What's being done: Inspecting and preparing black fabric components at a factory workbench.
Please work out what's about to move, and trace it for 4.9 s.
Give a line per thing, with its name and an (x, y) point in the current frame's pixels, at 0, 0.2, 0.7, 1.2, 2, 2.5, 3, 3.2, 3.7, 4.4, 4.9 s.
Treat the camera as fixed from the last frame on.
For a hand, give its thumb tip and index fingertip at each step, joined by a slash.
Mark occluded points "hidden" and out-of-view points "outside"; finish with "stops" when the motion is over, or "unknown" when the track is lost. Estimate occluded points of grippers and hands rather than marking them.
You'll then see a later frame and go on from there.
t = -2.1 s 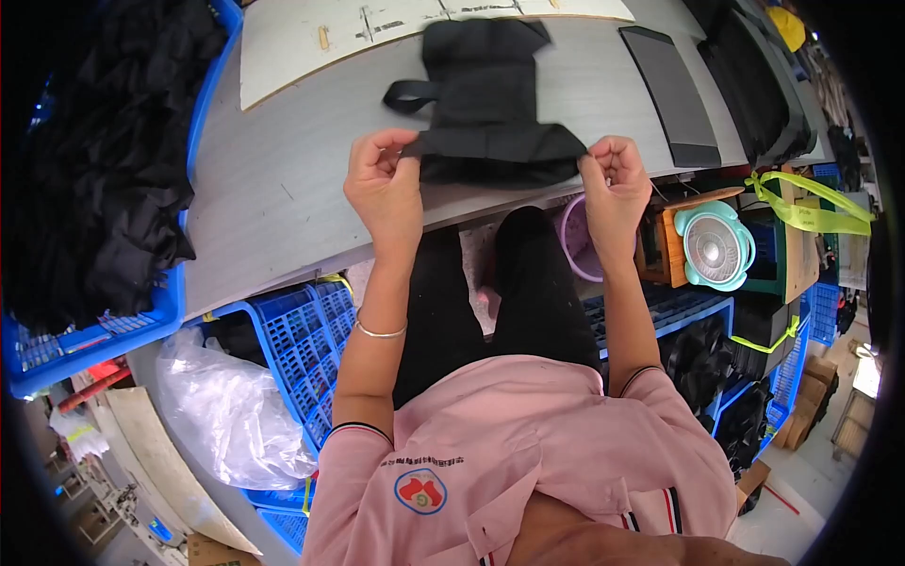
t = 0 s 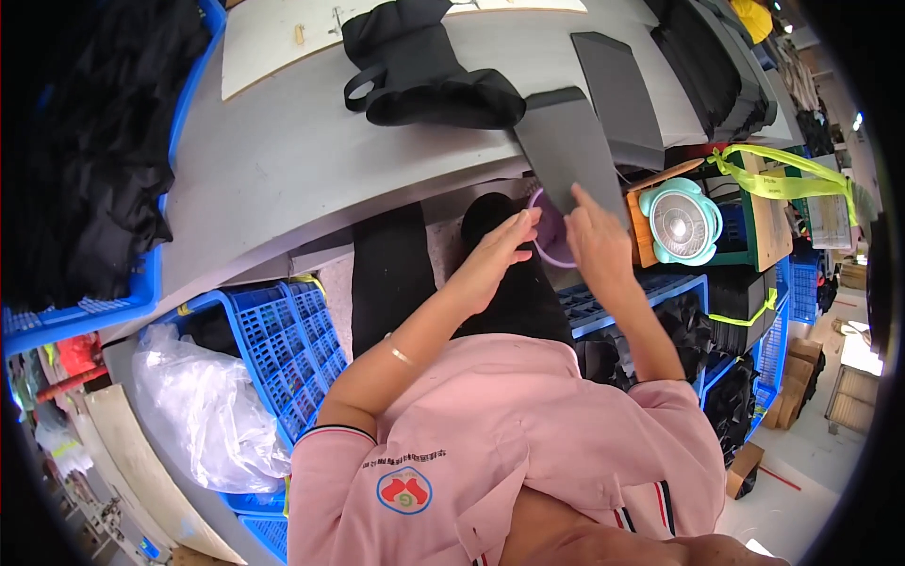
black fabric sleeve with loop: (421, 71) (421, 71) (421, 71) (421, 71) (421, 64) (424, 70) (441, 68) (458, 83) (491, 124) (497, 126) (491, 136)
dark gray stiffener panel: (573, 158) (553, 189) (549, 236) (526, 265) (504, 206) (504, 211) (478, 189) hidden hidden hidden hidden
left hand: (528, 219)/(539, 215) (529, 230)/(558, 241) (567, 241)/(572, 226) (440, 166)/(460, 164) (390, 102)/(379, 91) (402, 142)/(387, 113) (420, 147)/(428, 108) (510, 196)/(527, 178) (518, 261)/(552, 236) (475, 223)/(496, 172) (474, 239)/(492, 185)
right hand: (577, 211)/(583, 207) (548, 255)/(551, 242) (559, 272)/(582, 246) (565, 298)/(567, 286) (530, 242)/(535, 205) (526, 222)/(528, 186) (505, 225)/(508, 185) (501, 202)/(500, 168) (525, 149)/(513, 138) (519, 146)/(500, 132) (521, 149)/(502, 139)

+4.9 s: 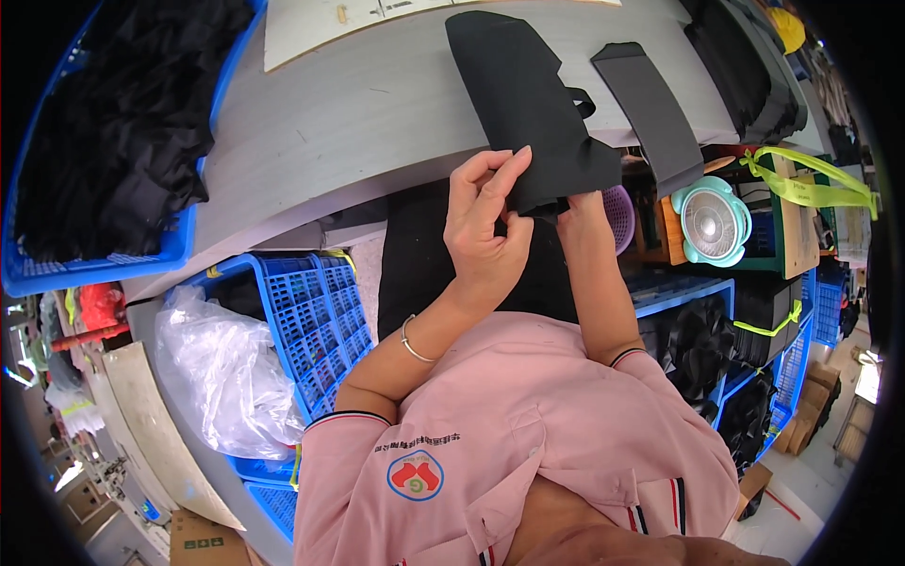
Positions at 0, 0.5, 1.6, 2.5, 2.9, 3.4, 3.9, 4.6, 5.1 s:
black fabric sleeve with loop: (526, 113) (520, 116) (527, 85) (479, 102) (453, 107) (447, 156) (487, 211) (502, 200) (538, 230)
left hand: (506, 208)/(525, 153) (510, 214)/(517, 155) (483, 185)/(492, 177) (449, 199)/(436, 198) (541, 168)/(544, 163) (435, 195)/(435, 182) (452, 236)/(452, 217) (462, 225)/(459, 219) (480, 247)/(483, 237)
right hand: (555, 128)/(538, 118) (544, 126)/(527, 118) (481, 172)/(478, 154) (462, 167)/(470, 168) (446, 186)/(448, 153) (463, 249)/(455, 230) (529, 215)/(514, 212) (604, 164)/(605, 149) (576, 172)/(594, 164)

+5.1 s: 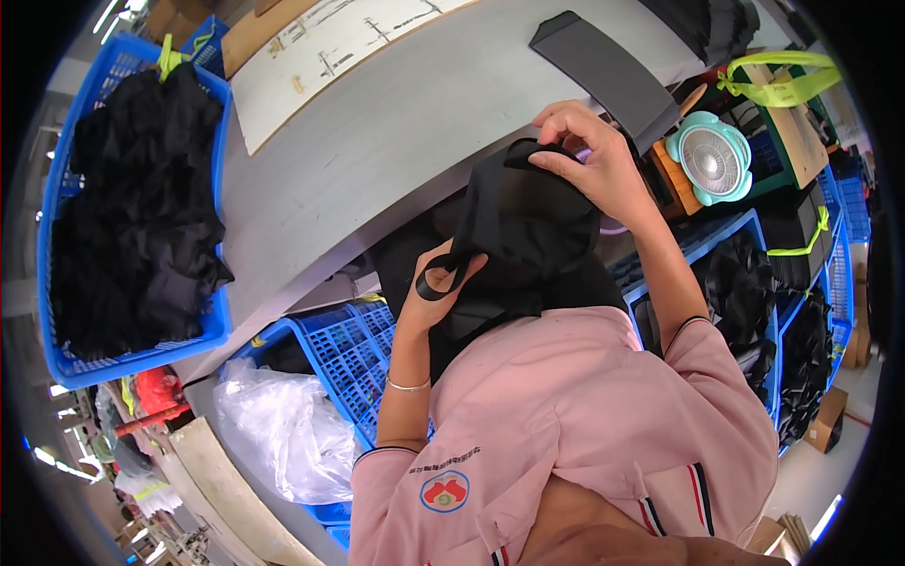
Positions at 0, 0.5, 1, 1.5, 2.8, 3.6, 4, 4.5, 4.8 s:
black fabric sleeve with loop: (523, 226) (569, 257) (632, 294) (710, 455) hidden hidden hidden hidden hidden
left hand: (481, 258)/(482, 248) (509, 265)/(516, 254) (578, 253)/(573, 243) (549, 247)/(553, 234) (486, 365)/(488, 365) (477, 354)/(475, 355) (478, 340)/(473, 337) (488, 335)/(486, 335) (484, 333)/(483, 334)
right hand: (540, 160)/(554, 146) (601, 204)/(595, 168) (679, 302)/(680, 295) (678, 453)/(677, 460) (512, 104)/(496, 94) (401, 148)/(375, 132) (320, 247)/(279, 244) (322, 239)/(280, 231) (325, 246)/(282, 235)

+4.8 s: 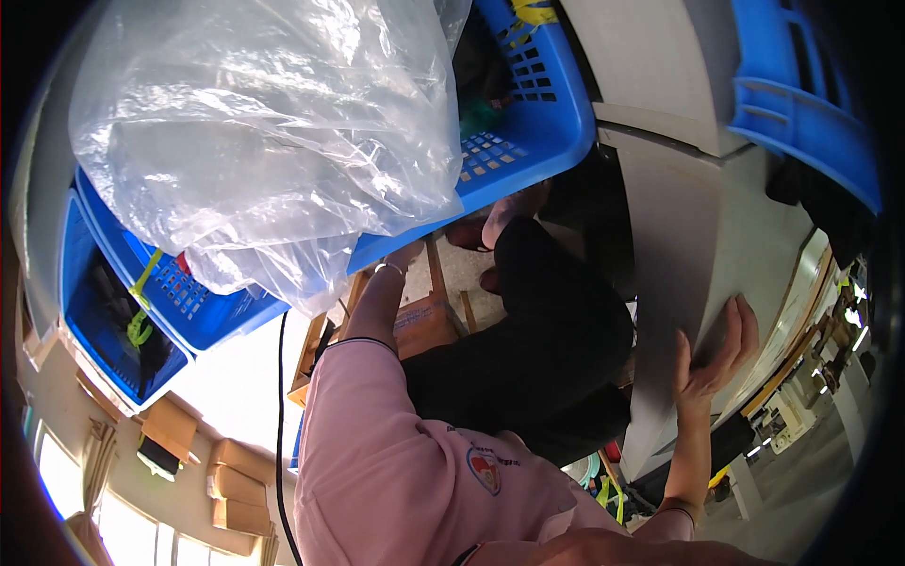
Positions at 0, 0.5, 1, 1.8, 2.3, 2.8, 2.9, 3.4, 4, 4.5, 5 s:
black fabric sleeve with loop: (398, 235) (398, 235) (407, 229) (421, 219) (459, 237) (608, 493) (604, 508) (620, 498) (629, 464) (620, 464) (613, 451)
left hand: (416, 248)/(412, 241) (407, 252)/(405, 245) (426, 259)/(424, 255) (424, 232)/(417, 221) (425, 224)/(420, 190) (570, 468)/(579, 465) (568, 485)/(577, 483) (547, 500)/(556, 504) (549, 498)/(555, 497) (545, 495)/(551, 492) (619, 493)/(631, 484)
right hand: (683, 328)/(736, 301) (681, 319)/(730, 291) (684, 339)/(740, 310) (678, 320)/(726, 292) (613, 351)/(649, 345) (562, 450)/(581, 445) (568, 466)/(586, 454) (608, 458)/(617, 434) (632, 421)/(641, 400) (630, 425)/(640, 406) (619, 429)/(626, 414)

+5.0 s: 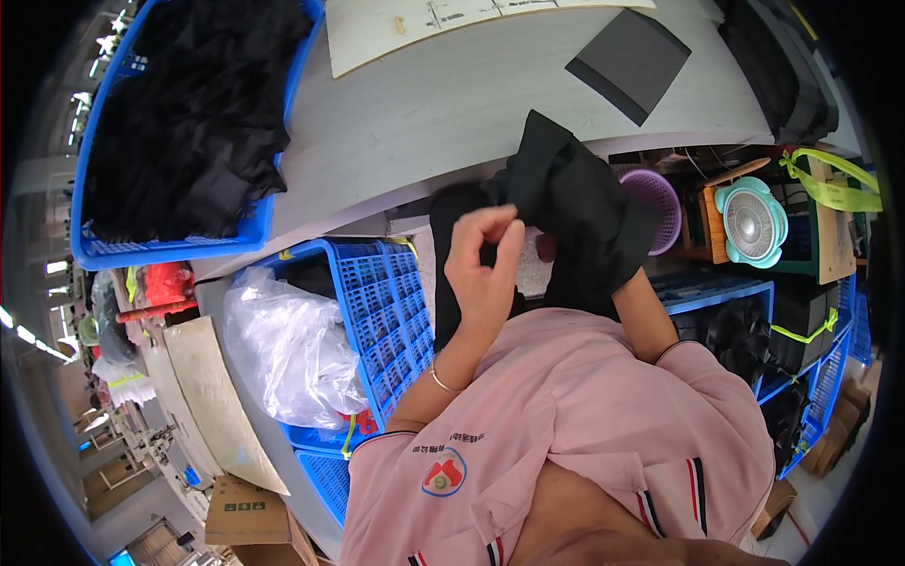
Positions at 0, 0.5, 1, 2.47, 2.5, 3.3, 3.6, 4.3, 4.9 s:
black fabric sleeve with loop: (577, 201) (577, 243) (565, 163) (557, 273) (547, 273) (447, 280) (492, 259) (488, 261) (467, 208)
left hand: (519, 228)/(510, 213) (533, 202)/(504, 164) (561, 241)/(547, 217) (526, 243)/(551, 232) (532, 240)/(557, 224) (437, 175)/(457, 148) (462, 228)/(492, 204) (463, 233)/(493, 215) (411, 233)/(440, 211)
right hand: (571, 186)/(560, 174) (569, 217)/(558, 203) (546, 115)/(536, 101) (459, 199)/(459, 211) (460, 206)/(459, 217) (519, 245)/(520, 248) (539, 175)/(521, 182) (539, 218)/(522, 203) (548, 167)/(536, 171)

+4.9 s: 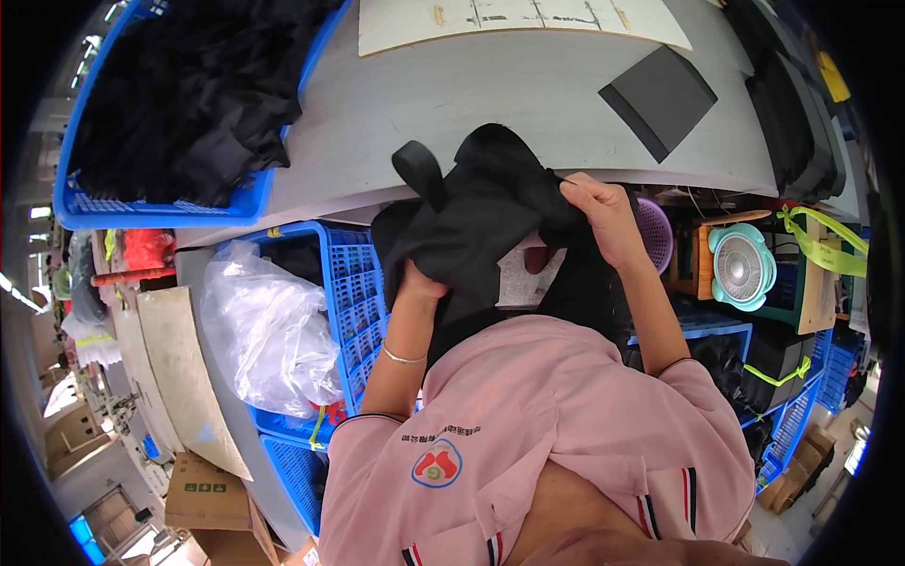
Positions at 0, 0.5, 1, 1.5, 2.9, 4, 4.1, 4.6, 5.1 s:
black fabric sleeve with loop: (481, 215) (500, 121) (511, 91) (538, 102) (517, 78) stops
dark gray stiffener panel: (658, 100) (658, 100) (658, 100) (658, 100) (658, 100) (594, 224) (596, 241) (556, 249) (581, 203)
left hand: (418, 232)/(450, 213) (462, 176)/(469, 154) (446, 106)/(454, 99) (510, 121)/(519, 108) (485, 139)/(462, 122) (592, 216)/(603, 208) (598, 230)/(615, 212) (559, 212)/(565, 199) (498, 155)/(490, 142)
right hand: (570, 188)/(556, 190) (595, 77)/(575, 68) (551, 123)/(538, 118) (584, 134)/(562, 114) (590, 117)/(603, 103) (599, 266)/(596, 247) (602, 271)/(595, 268) (581, 279)/(576, 277) (615, 254)/(618, 241)

